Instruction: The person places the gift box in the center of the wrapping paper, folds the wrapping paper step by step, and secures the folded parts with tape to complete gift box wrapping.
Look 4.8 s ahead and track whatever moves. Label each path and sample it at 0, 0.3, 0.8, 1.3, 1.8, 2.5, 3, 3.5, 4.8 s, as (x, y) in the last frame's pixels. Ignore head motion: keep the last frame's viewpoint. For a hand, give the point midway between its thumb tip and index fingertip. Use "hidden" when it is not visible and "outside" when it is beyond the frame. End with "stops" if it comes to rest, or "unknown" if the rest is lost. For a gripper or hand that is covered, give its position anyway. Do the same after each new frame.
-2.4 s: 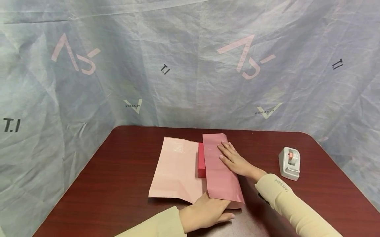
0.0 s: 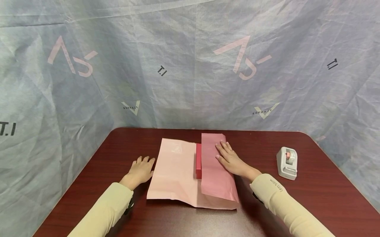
pink wrapping paper: (195, 172) (195, 172) (197, 171) (204, 170) (210, 170) stops
left hand: (154, 166) (157, 166) (168, 172) (183, 167) (190, 160) (198, 159) (196, 156) (200, 159) (200, 154)

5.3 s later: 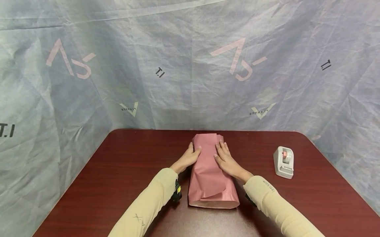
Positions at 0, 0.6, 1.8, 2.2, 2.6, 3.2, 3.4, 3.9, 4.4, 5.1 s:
left hand: (196, 144) (197, 143) (199, 167) (199, 170) (201, 175) (196, 176) (196, 175) (195, 181) (194, 187) (190, 187)

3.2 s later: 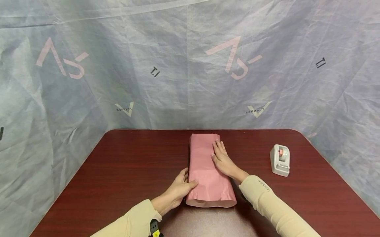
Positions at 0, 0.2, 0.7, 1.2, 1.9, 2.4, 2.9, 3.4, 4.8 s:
left hand: (193, 175) (193, 175) (191, 181) (190, 187) (187, 187) (193, 189) (193, 160) (197, 150) (202, 151)

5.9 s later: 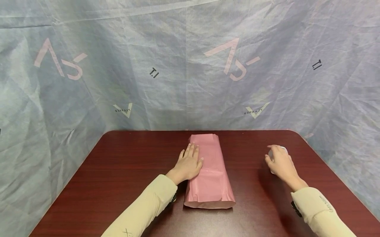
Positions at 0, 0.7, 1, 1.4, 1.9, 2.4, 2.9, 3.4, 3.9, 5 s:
right hand: (268, 151) (284, 170) (284, 169) (284, 167) (283, 166) (284, 164) (286, 162) (287, 163) (286, 167) (285, 172)

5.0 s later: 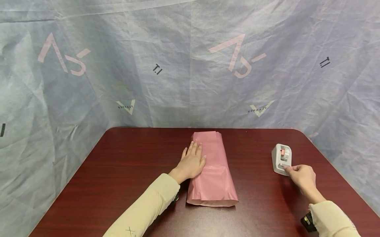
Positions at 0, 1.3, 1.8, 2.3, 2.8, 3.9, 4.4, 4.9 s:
piece of clear tape: (285, 166) (286, 169) (281, 160) (247, 152) (223, 153) (220, 154) stops
right hand: (289, 172) (290, 174) (283, 164) (249, 154) (225, 154) (223, 157) stops

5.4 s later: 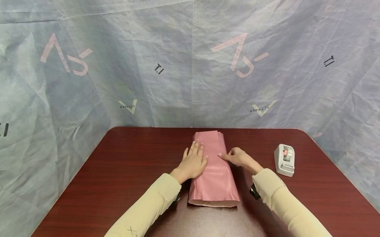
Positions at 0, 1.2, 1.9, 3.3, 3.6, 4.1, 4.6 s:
left hand: (206, 150) (208, 154) (208, 162) (202, 165) (203, 165) stops
right hand: (226, 158) (221, 165) (220, 165) (220, 166) stops

